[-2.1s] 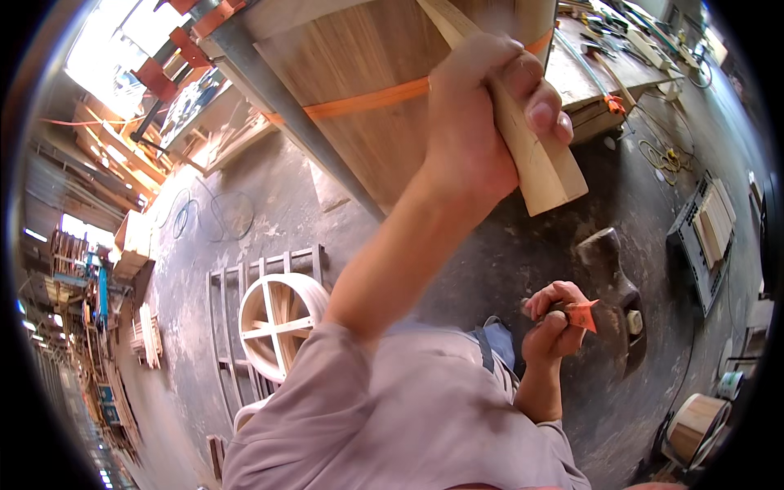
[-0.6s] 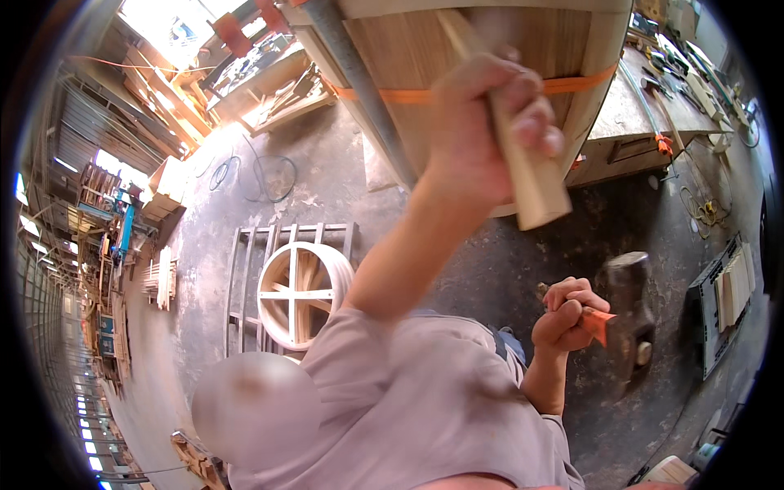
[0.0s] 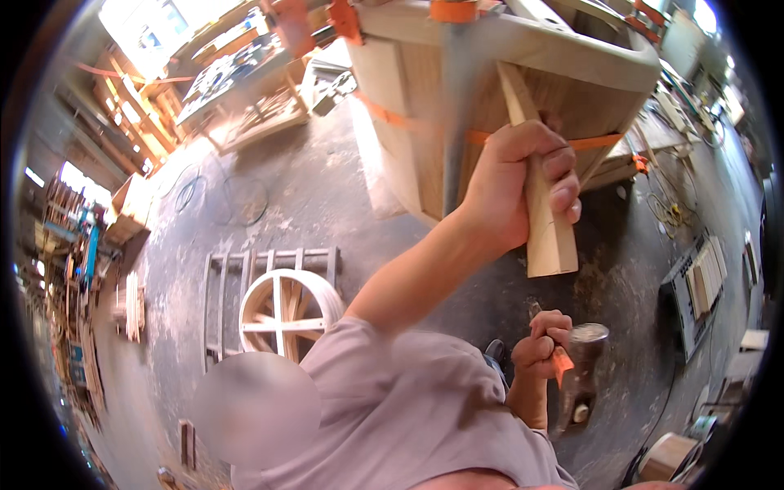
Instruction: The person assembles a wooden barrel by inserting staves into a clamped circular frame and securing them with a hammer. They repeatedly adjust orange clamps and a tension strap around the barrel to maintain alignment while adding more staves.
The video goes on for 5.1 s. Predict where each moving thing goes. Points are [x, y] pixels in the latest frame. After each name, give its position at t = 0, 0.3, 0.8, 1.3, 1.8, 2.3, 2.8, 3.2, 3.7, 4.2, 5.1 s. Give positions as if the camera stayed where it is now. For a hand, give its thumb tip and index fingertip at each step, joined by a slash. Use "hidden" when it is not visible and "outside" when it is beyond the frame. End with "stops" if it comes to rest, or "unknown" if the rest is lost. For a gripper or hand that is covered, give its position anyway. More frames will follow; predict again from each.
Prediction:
tapered wooden wedge: [539, 184] [538, 197] [458, 236] [596, 237] [595, 166] [597, 121] stops
claw hammer with orange neck: [566, 365] [544, 356] [539, 282] [624, 261] [605, 164] [601, 146] [596, 129] stops
orange pipe clamp: hidden hidden [621, 101] [621, 101] [621, 101] [617, 87] [640, 61] [649, 61] [618, 62] [638, 63] [651, 78]
left hand: [555, 134]/[557, 126] [545, 135]/[543, 127] [479, 229]/[465, 240] [571, 233]/[566, 214] [607, 174]/[599, 145] [594, 126]/[585, 124] [587, 101]/[588, 109] [596, 103]/[598, 114] [592, 107]/[585, 110] [591, 113]/[584, 114] [609, 115]/[609, 124]
right hand: [544, 327]/[538, 326] [532, 322]/[523, 323] [516, 283]/[522, 262] [609, 258]/[606, 253] [598, 170]/[595, 167] [586, 102]/[585, 99] outside unknown

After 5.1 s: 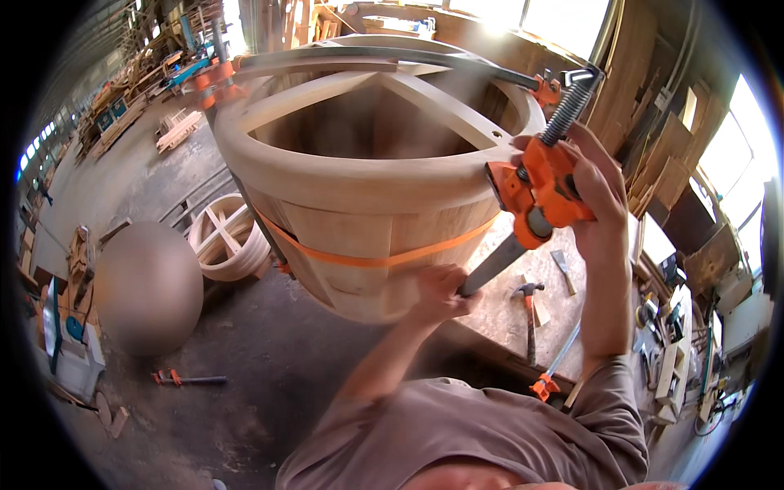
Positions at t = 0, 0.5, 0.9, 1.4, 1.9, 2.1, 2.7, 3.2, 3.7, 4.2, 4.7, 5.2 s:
orange pipe clamp: [505, 255] [570, 318] [555, 392] [537, 416] [483, 422] [443, 405] [369, 374] [399, 403] [395, 386] [358, 352] [358, 327] [399, 335]
wooden barrel with orange strap: [374, 202] [374, 202] [386, 187] [409, 205] [435, 204] [430, 197] [406, 197] [423, 201] [425, 220] [422, 203] [413, 193] [375, 181]
left hand: [477, 285]/[461, 290] [492, 329]/[479, 305] [370, 211]/[319, 165] [521, 184]/[482, 160] [477, 185]/[460, 150] [199, 73]/[211, 64] [244, 73]/[258, 68] [228, 97]/[259, 92] [249, 144]/[268, 155] [351, 56]/[364, 69] [327, 52]/[340, 73] [288, 79]/[290, 95]
right hand: [596, 160]/[551, 116] [607, 310]/[627, 278] [568, 383]/[589, 371] [518, 415]/[537, 402] [480, 412]/[505, 398] [448, 402]/[470, 388] [367, 384]/[387, 375] [382, 405]/[403, 392] [400, 383]/[414, 366] [375, 348]/[404, 347] [380, 325]/[392, 327] [436, 317]/[454, 311]

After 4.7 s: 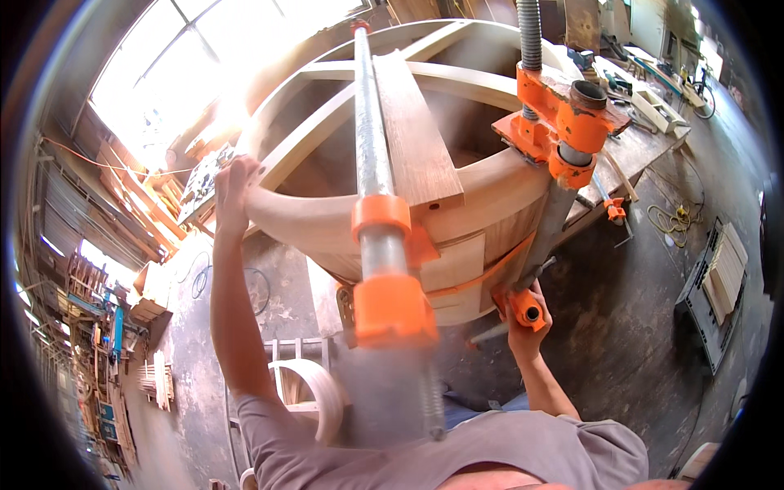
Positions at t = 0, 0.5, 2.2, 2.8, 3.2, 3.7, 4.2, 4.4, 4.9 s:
orange pipe clamp: [517, 315] [531, 289] [425, 443] [327, 385] [335, 357] [369, 337] [398, 319] [411, 315] [414, 293]
wooden barrel with orange strap: [416, 196] [389, 218] [391, 257] [367, 253] stops
left hand: [235, 158]/[258, 172] [235, 211]/[245, 230] [288, 243]/[245, 205] [325, 249]/[272, 203] [308, 254]/[265, 221] [288, 242]/[239, 213] [439, 367]/[417, 356] [450, 341]/[436, 339] [443, 337]/[436, 337]
right hand: [509, 303]/[519, 292] [526, 252]/[529, 234] [434, 436]/[470, 372] [235, 293]/[259, 239] [259, 225]/[273, 213] unknown

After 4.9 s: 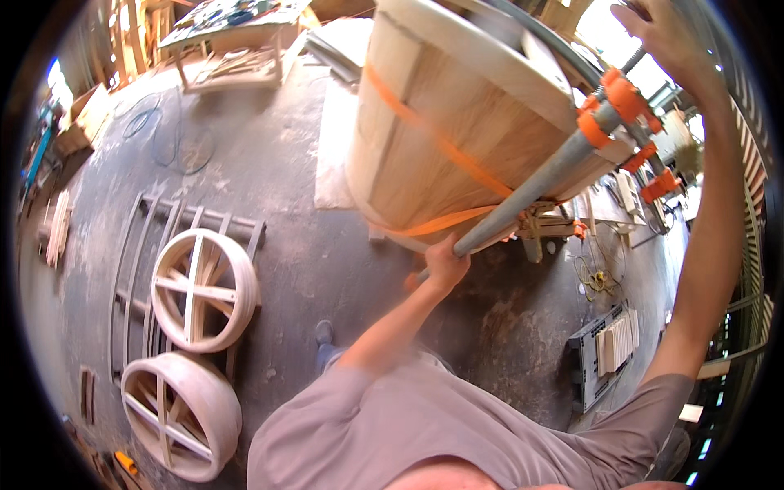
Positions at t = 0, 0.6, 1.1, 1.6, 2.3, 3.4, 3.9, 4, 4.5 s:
orange pipe clamp: [539, 184] [538, 188] [542, 217] [565, 216] [524, 170] [545, 200] [551, 212] [548, 216] [550, 194]
left hand: [464, 246]/[460, 243] [464, 244]/[457, 242] [469, 249]/[463, 249] [463, 253]/[460, 249] [444, 242]/[440, 243] [448, 253]/[450, 243] [458, 246]/[454, 246] [462, 245]/[457, 245] [460, 245]/[457, 235]

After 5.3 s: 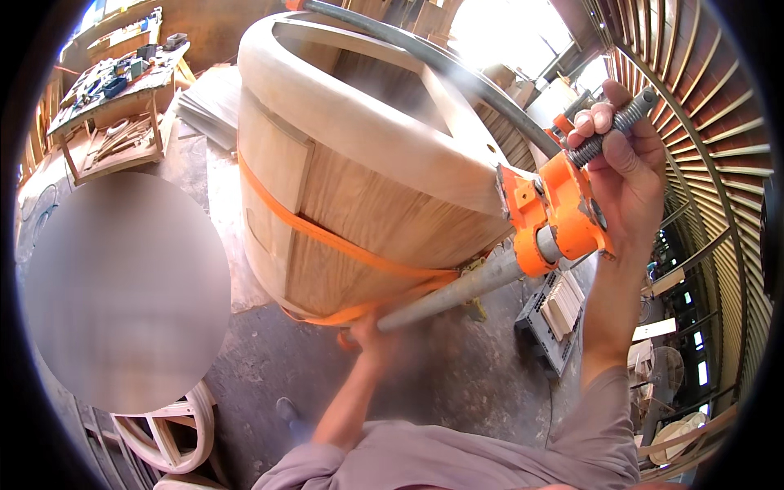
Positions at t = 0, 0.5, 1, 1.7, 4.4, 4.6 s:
orange pipe clamp: [484, 279] [483, 277] [484, 259] [453, 223] [443, 272] [449, 251]
left hand: [387, 313]/[386, 317] [388, 313]/[386, 318] [390, 318]/[390, 298] [389, 305]/[378, 290] [481, 219]/[477, 148] [465, 211]/[477, 140]
right hand: [619, 143]/[600, 88] [588, 130]/[580, 85] [573, 116]/[566, 90] [542, 77]/[522, 53] [561, 73]/[539, 71] [554, 65]/[533, 62]

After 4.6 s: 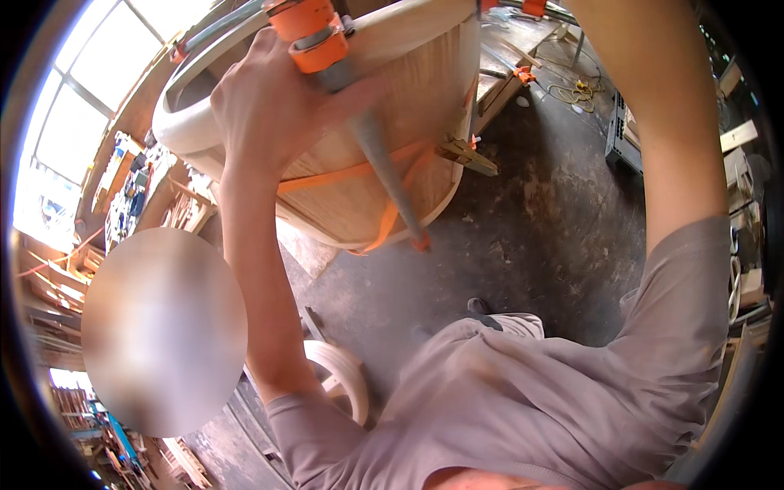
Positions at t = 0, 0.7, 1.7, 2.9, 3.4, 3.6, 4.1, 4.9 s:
claw hammer with orange neck: hidden hidden hidden hidden [487, 64] [487, 64] [446, 79] [561, 139]
orange pipe clamp: [365, 135] [361, 120] [368, 122] [362, 155] [345, 165] [295, 223] [315, 200] [361, 154]
wooden barrel with orange strap: [337, 129] [337, 129] [337, 129] [337, 129] [374, 103] [354, 106] stops
left hand: [367, 87]/[327, 27] [364, 89]/[327, 29] [378, 74]/[332, 38] [307, 127]/[258, 101] [288, 133]/[227, 92] [226, 195]/[174, 173] [254, 307]/[182, 315] [379, 177]/[311, 191]
right hand: outside outside outside [180, 23]/[176, 23] [516, 151]/[518, 149] [489, 117]/[493, 105] [447, 94]/[444, 80] [555, 151]/[547, 162]

